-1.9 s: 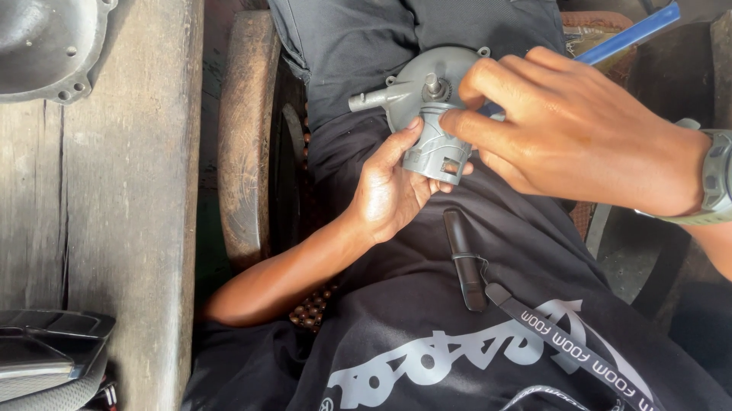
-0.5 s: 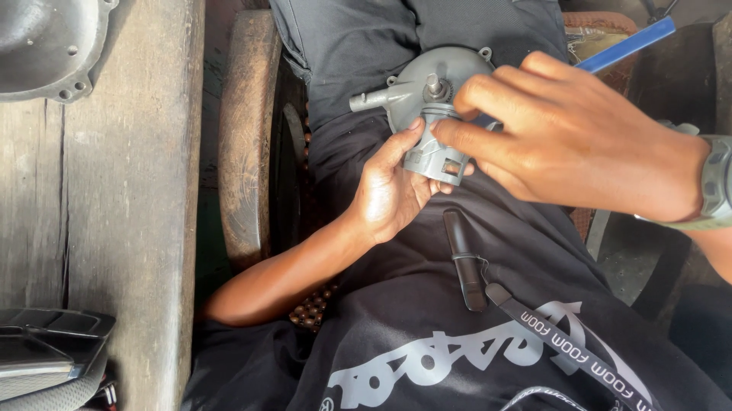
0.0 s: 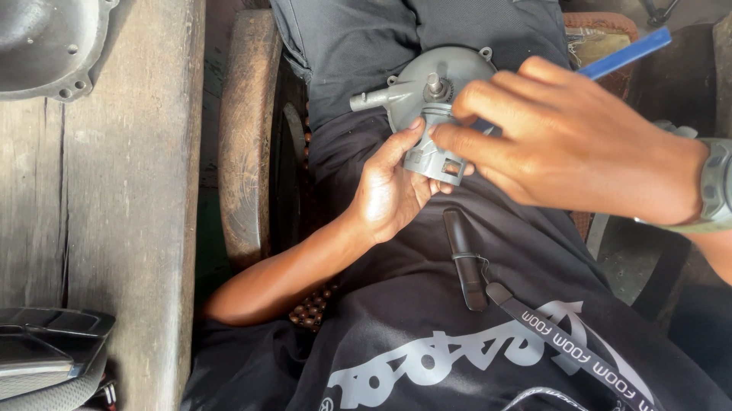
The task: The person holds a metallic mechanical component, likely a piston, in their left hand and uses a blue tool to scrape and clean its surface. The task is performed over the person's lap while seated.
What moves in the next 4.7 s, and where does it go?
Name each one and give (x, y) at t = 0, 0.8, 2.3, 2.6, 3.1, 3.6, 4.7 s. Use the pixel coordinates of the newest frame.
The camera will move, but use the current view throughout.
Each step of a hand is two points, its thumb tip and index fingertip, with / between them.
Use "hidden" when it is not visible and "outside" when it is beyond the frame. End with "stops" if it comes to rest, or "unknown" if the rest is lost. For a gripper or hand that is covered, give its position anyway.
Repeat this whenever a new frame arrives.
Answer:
thin blue scraping tool: (583, 73) (583, 81) (590, 82) (587, 87) (586, 92) (590, 89) (591, 80)
right hand: (476, 129)/(448, 134) (471, 138)/(445, 138) (468, 138)/(444, 137) (464, 139)/(446, 143) (466, 141)/(447, 145) (463, 140)/(446, 142) (469, 133)/(446, 134)

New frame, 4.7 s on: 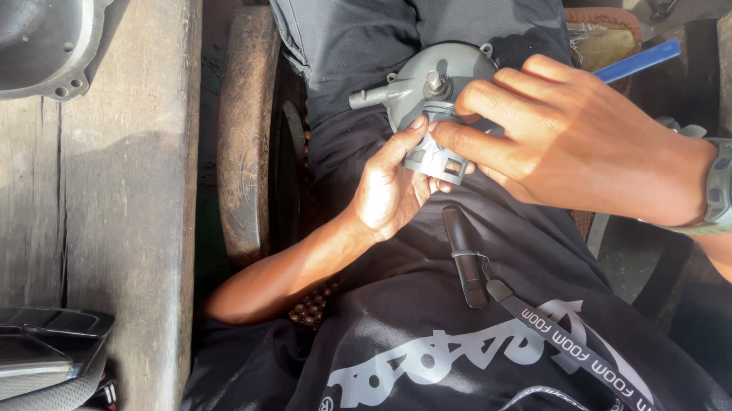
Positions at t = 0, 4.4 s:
silver metal piston: (437, 145) (451, 154)
left hand: (423, 119)/(461, 131) (446, 139)/(466, 123)

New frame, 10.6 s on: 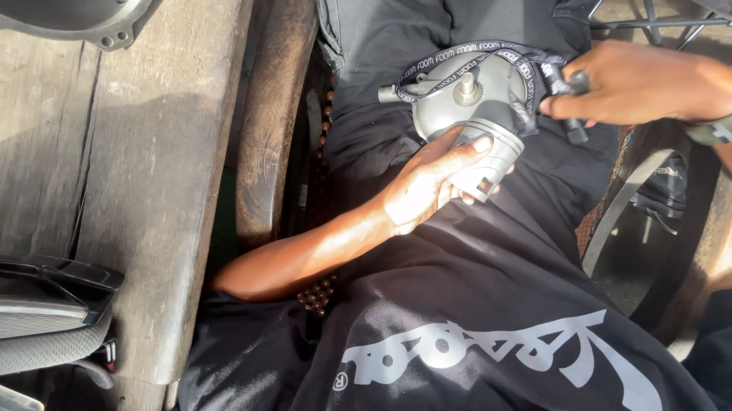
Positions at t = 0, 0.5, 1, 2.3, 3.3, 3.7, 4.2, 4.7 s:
silver metal piston: (485, 159) (488, 158) (489, 181) (470, 128) stops
thin blue scraping tool: hidden hidden hidden (535, 96) (550, 99) (550, 101) (548, 92) (545, 97)
black vape with FOOM lanyard: (549, 82) (376, 119) (40, 189) (101, 202) stops
left hand: (483, 144)/(504, 140) (497, 138)/(506, 129) (494, 158)/(505, 167) (455, 102)/(501, 108) (448, 100)/(500, 115) (447, 103)/(494, 116) (449, 102)/(492, 117) (452, 105)/(490, 114)

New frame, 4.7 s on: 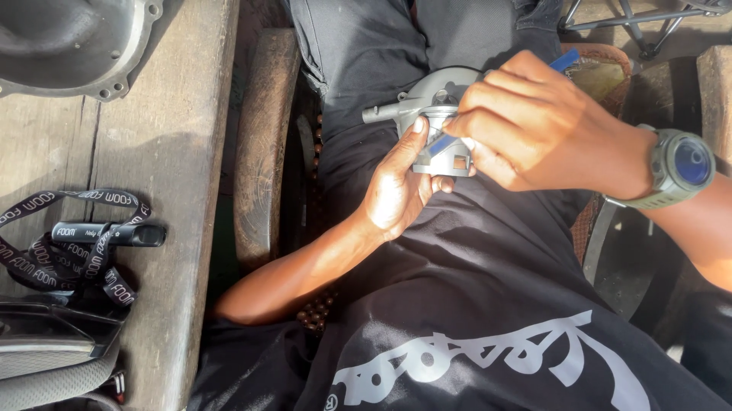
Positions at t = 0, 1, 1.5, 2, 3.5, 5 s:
thin blue scraping tool: (503, 104) (497, 107) (497, 100) (502, 90) (499, 90) (494, 103)
right hand: (470, 125)/(460, 128) (464, 134)/(458, 135) (468, 123)/(458, 127) (473, 111)/(460, 117) (473, 111)/(459, 116) (470, 124)/(455, 124)

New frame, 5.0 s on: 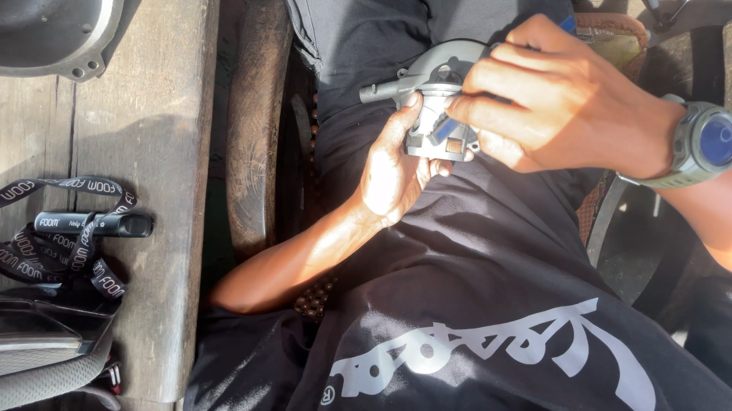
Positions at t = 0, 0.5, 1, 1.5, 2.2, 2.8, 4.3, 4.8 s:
right hand: (476, 104)/(460, 105) (466, 108)/(458, 105) (476, 97)/(461, 97) (479, 96)/(463, 98) (475, 98)/(462, 99) (477, 96)/(464, 98) (464, 108)/(452, 111) (459, 113)/(452, 112)

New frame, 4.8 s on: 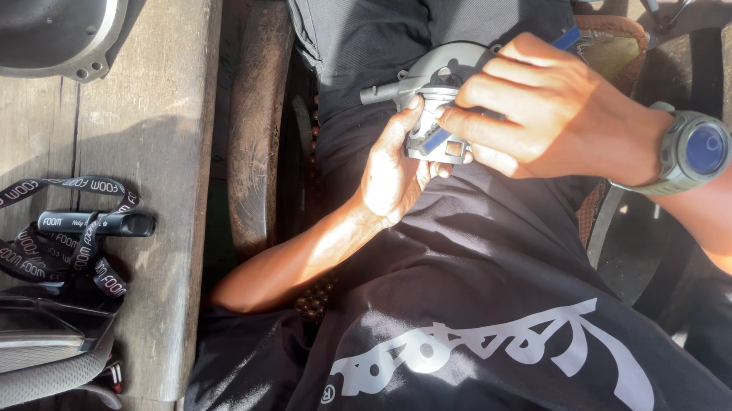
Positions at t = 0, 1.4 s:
right hand: (458, 115)/(451, 114) (473, 109)/(460, 108)

